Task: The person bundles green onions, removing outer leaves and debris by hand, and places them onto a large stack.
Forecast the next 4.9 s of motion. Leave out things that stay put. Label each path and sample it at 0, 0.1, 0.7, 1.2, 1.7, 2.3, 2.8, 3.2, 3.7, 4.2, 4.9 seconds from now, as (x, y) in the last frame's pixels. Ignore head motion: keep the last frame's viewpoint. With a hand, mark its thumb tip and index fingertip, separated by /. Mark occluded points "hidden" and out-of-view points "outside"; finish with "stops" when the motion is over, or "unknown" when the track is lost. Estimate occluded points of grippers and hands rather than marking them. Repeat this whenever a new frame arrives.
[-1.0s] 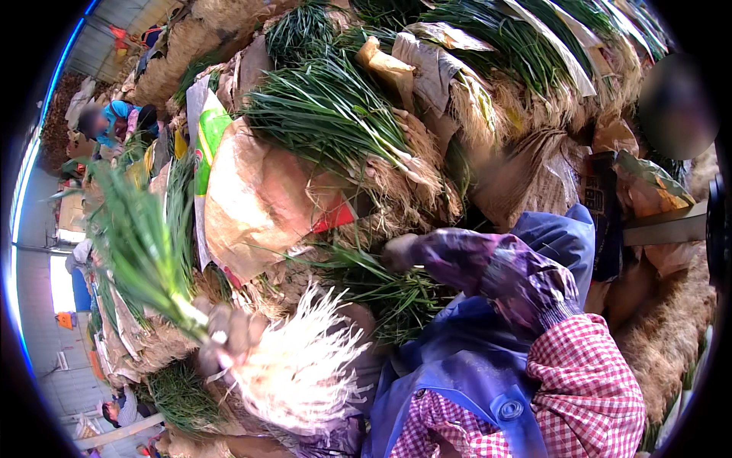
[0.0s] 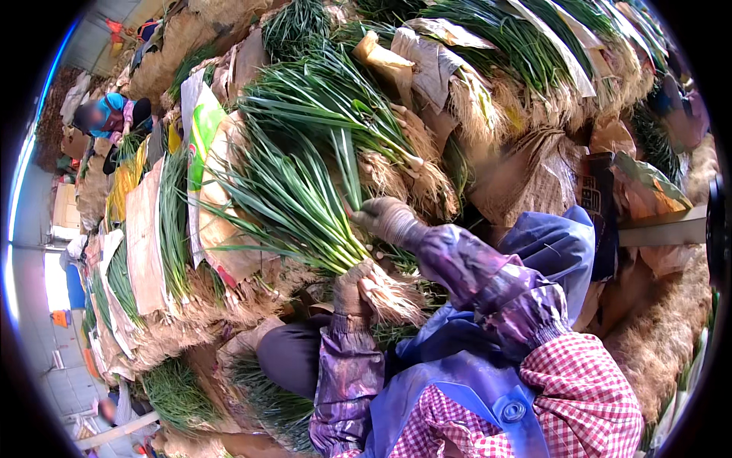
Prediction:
bunch of green onions: (332, 246) (328, 246) (323, 250) (327, 260) (320, 260) (317, 262) (309, 269) (297, 276) (325, 250) stops
left hand: (367, 266)/(370, 265) (362, 268)/(362, 259) (353, 274)/(361, 266) (363, 290)/(367, 275) (356, 298)/(357, 276) (340, 303)/(350, 285) (331, 312)/(347, 295) (328, 322)/(343, 298) (359, 277)/(366, 259) (346, 290)/(357, 272) (357, 276)/(365, 256)
right hand: (353, 222)/(363, 218) (360, 224)/(369, 221) (376, 174)/(383, 168) (365, 180)/(371, 176) (341, 229)/(335, 221) (353, 243)/(350, 233) (388, 261)/(379, 240) (413, 251)/(413, 244) (403, 198)/(406, 191) (347, 226)/(347, 238) (397, 228)/(403, 220)

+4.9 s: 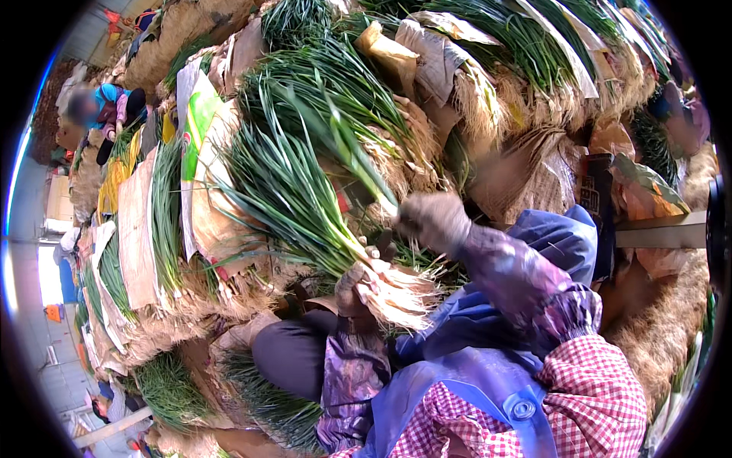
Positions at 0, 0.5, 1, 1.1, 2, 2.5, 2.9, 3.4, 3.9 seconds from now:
bunch of green onions: (329, 238) (331, 248) (314, 262) (324, 252) (330, 245) (326, 250) (313, 242) (323, 235) (331, 237)
single green onion: (360, 166) (352, 213) (352, 214) (361, 208) hidden hidden hidden hidden hidden
left hand: (359, 267)/(367, 247) (365, 276)/(375, 267) (350, 292)/(353, 262) (349, 289)/(356, 259) (358, 276)/(369, 251) (345, 286)/(361, 264) (337, 291)/(348, 271) (347, 253)/(360, 243) (352, 274)/(367, 258)
right hand: (402, 218)/(408, 211) (395, 164)/(394, 164) (436, 258)/(433, 243) (402, 253)/(395, 242) (390, 265)/(392, 251) (416, 241)/(422, 235) (386, 147)/(393, 140) (376, 234)/(379, 226) (350, 218)/(350, 221)

